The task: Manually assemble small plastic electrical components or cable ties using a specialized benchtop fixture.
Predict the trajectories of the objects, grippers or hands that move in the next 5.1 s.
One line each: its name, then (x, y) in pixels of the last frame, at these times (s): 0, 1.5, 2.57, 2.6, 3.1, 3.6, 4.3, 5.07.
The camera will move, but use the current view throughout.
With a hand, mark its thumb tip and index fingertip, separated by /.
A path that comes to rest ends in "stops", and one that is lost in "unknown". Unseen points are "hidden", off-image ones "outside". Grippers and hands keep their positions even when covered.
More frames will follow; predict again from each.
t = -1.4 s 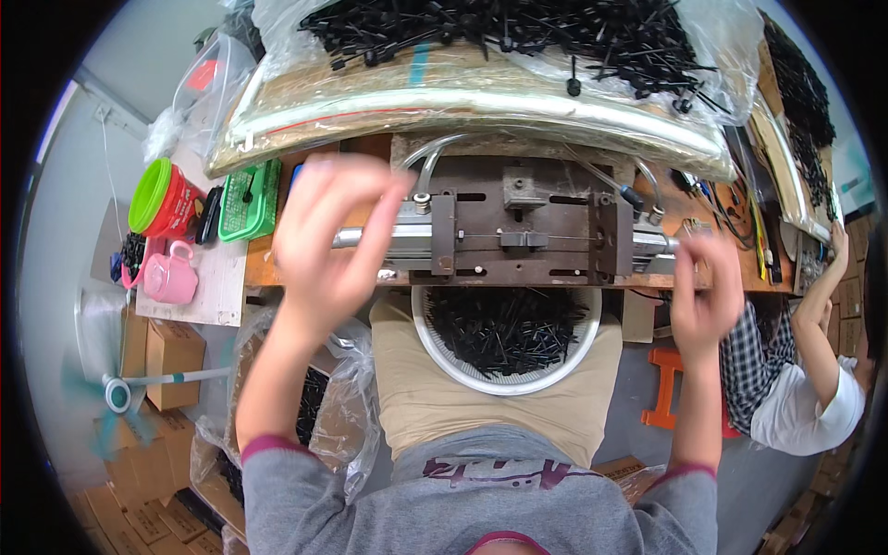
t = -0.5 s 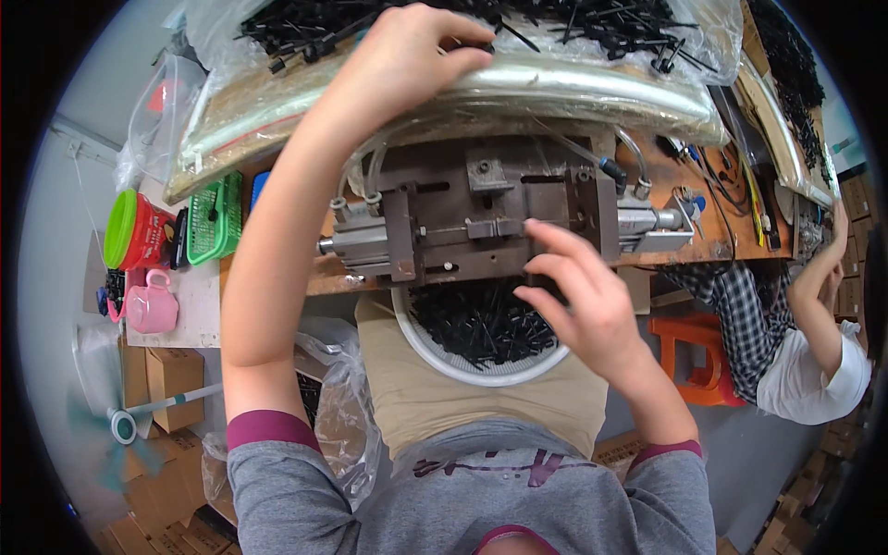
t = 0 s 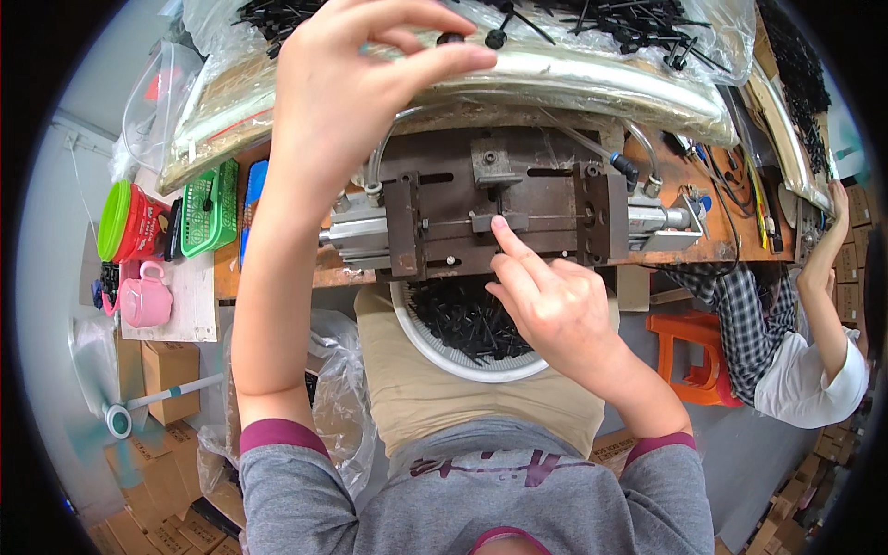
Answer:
bunch of black plastic stem parts: hidden hidden (640, 32) (637, 33) (533, 1) (554, 86) (567, 299) (606, 295)
black plastic stem part: hidden hidden hidden hidden hidden hidden (508, 272) (502, 210)
left hand: (462, 60)/(453, 29) (527, 12)/(529, 9) (492, 294)/(498, 260) (492, 296)/(498, 263) (502, 290)/(504, 267) (504, 292)/(503, 269) (518, 298)/(522, 233) (505, 292)/(508, 268)
right hand: (511, 284)/(514, 278) (520, 289)/(515, 273) (653, 32)/(641, 9) (650, 34)/(635, 8) (541, 23)/outside outside (529, 290)/(531, 262) (580, 281)/(586, 263)

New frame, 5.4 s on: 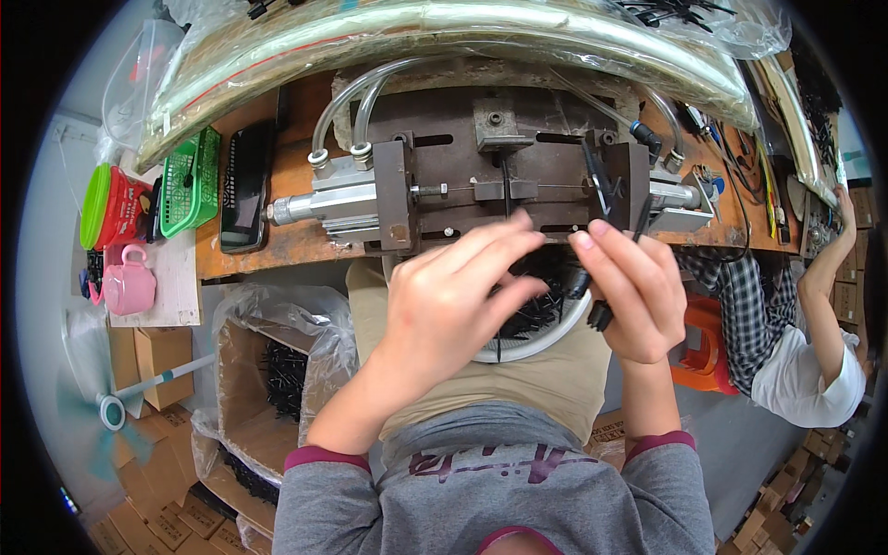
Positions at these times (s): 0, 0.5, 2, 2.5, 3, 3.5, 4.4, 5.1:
bunch of black plastic stem parts: (588, 271) (641, 276) (636, 292) (598, 302) (633, 250) (654, 247) (505, 174) hidden
black plastic stem part: hidden hidden (507, 177) (509, 197) hidden hidden hidden hidden
left hand: (531, 288)/(529, 251) (508, 283)/(511, 253) (511, 278)/(518, 239) (560, 329)/(564, 283) (506, 286)/(517, 254) (512, 275)/(510, 240) outside outside
right hand: (583, 269)/(587, 233) (606, 230)/(621, 205) (620, 269)/(617, 223) (584, 262)/(592, 210) (606, 249)/(631, 203) (623, 264)/(660, 229) (518, 269)/(517, 252) (674, 20)/outside

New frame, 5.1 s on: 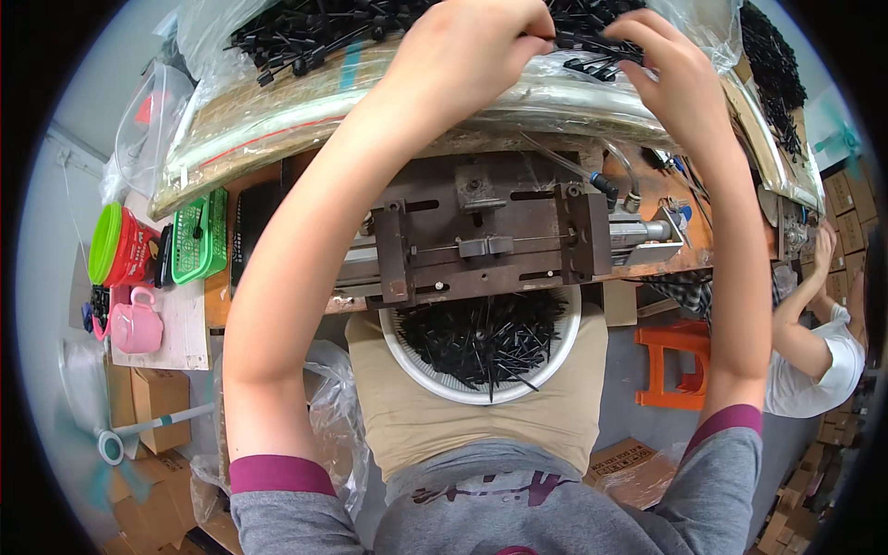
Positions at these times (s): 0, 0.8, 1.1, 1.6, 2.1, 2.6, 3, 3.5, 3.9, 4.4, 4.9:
bunch of black plastic stem parts: (622, 53) (615, 41) (648, 57) (707, 37) (602, 106) (551, 256) (621, 281) (625, 309) (590, 320) (580, 321) (596, 332)
left hand: (544, 46)/(534, 37) (480, 325)/(484, 298) (494, 311)/(492, 289) (493, 306)/(489, 287) (502, 318)/(484, 251) (504, 320)/(506, 270) (486, 327)/(490, 298) (489, 311)/(493, 284) (513, 330)/(509, 293) (489, 325)/(496, 292) (505, 330)/(505, 292)
right hand: (621, 64)/(614, 38) (611, 63)/(597, 28) (644, 63)/(627, 29) (686, 50)/(680, 38) (605, 82)/(586, 81) (535, 245)/(506, 244) (587, 277)/(583, 244) (580, 299)/(606, 267) (565, 319)/(571, 286) (555, 306)/(555, 280) (564, 298)/(568, 277)

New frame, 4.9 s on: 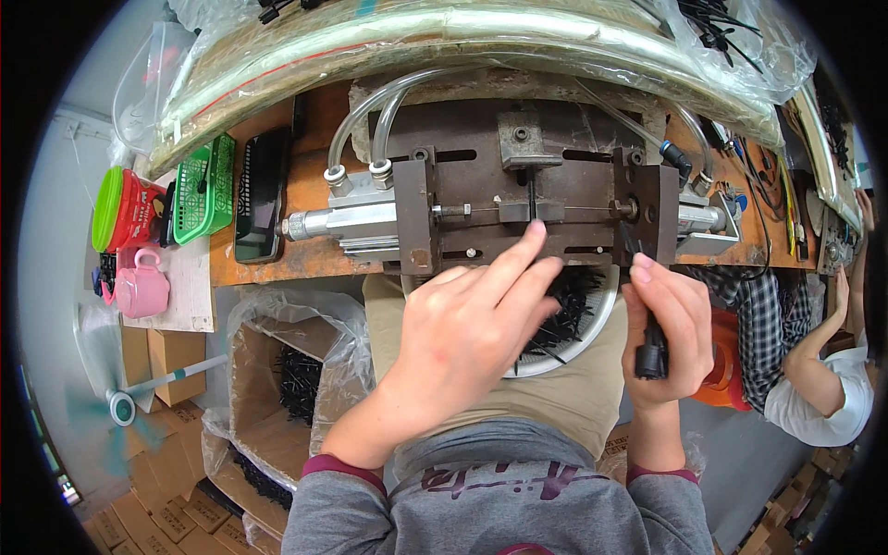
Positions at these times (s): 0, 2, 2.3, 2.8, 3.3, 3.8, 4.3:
bunch of black plastic stem parts: (651, 340) (608, 330) (552, 237) (532, 190) hidden hidden hidden
black plastic stem part: hidden (535, 199) (534, 231) hidden hidden hidden hidden
left hand: (545, 319)/(551, 276) (529, 299)/(537, 270) (515, 336)/(528, 306) unknown
right hand: (618, 292)/(630, 271) (582, 341)/(617, 303) (566, 297)/(569, 276) (547, 281)/(544, 263) (526, 315)/(533, 306) outside (652, 9)/(633, 0)

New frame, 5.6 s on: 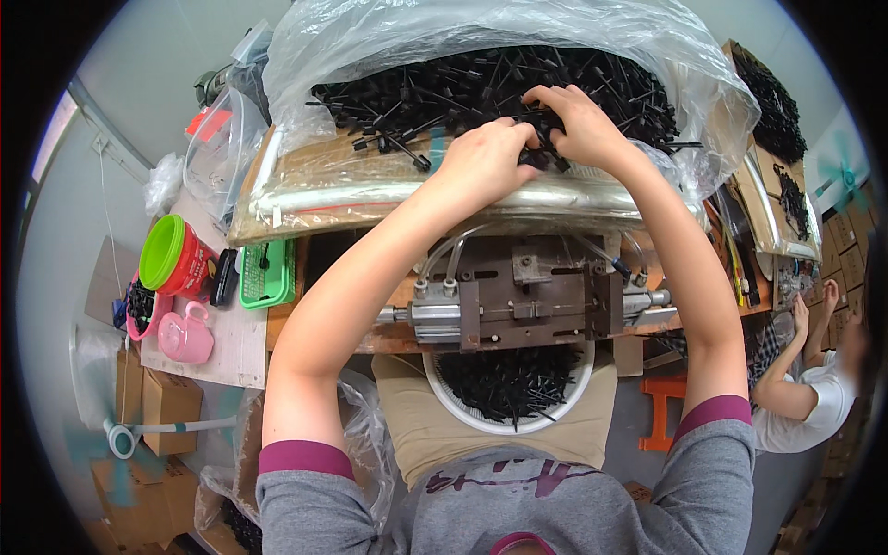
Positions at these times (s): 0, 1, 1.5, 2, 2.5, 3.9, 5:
black plastic stem part: hidden (543, 250) (529, 297) (532, 304) hidden hidden hidden
black plastic stem part: hidden hidden hidden (585, 294) (529, 298) hidden hidden
black plastic stem part: hidden hidden hidden hidden hidden (558, 330) (533, 332)
black plastic stem part: hidden hidden hidden hidden hidden (579, 245) (621, 291)
left hand: (532, 173)/(530, 142) (534, 315)/(544, 290) (529, 359)/(532, 342) (539, 366)/(540, 346) (544, 197)/(534, 170) (553, 361)/(551, 301) (550, 405)/(563, 375)
right hand: (560, 129)/(526, 95) (556, 165)/(553, 149) (587, 176)/(586, 166) (582, 330)/(588, 305) (539, 361)/(538, 345) (577, 302)/(573, 277) (604, 295)/(597, 282)

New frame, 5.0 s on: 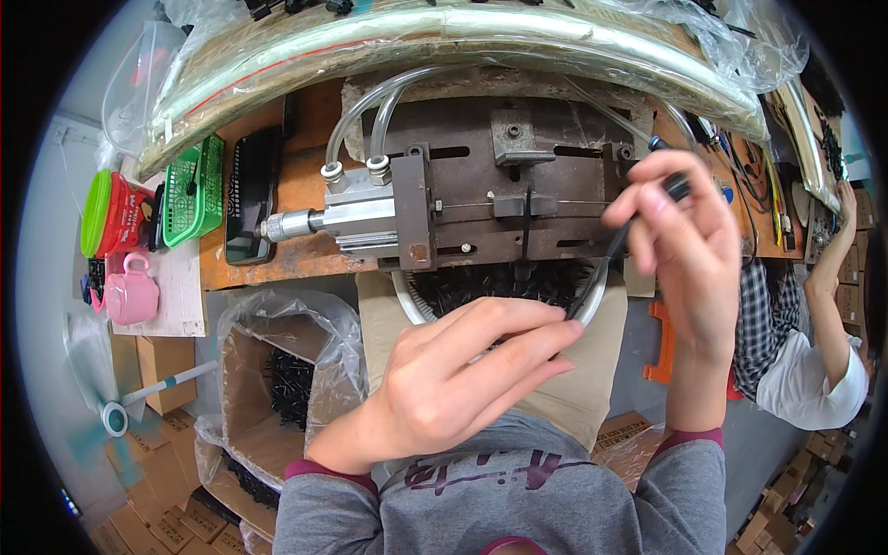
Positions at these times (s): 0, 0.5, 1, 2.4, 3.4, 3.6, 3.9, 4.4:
black plastic stem part: (605, 264) (528, 194) hidden hidden hidden hidden hidden hidden
black plastic stem part: (673, 187) (687, 224) (530, 205) hidden hidden hidden hidden hidden
bunch of black plastic stem parts: hidden hidden hidden (569, 2) (671, 177) (670, 205) (639, 276) (581, 364)
black plastic stem part: hidden hidden hidden hidden (512, 208) (525, 200) (526, 194) (527, 238)
left hand: (550, 362)/(574, 322) (528, 287)/(531, 259) outside (522, 292)/(525, 265) (518, 303)/(520, 260) (517, 295)/(526, 265) (518, 288)/(530, 257) (555, 424)/(568, 333)
right hand: (647, 189)/(632, 169) (706, 248)/(676, 178) (542, 299)/(545, 280) (611, 12)/outside (644, 210)/(659, 185) (640, 234)/(654, 209) (636, 271)/(648, 241) (605, 286)/(603, 293)

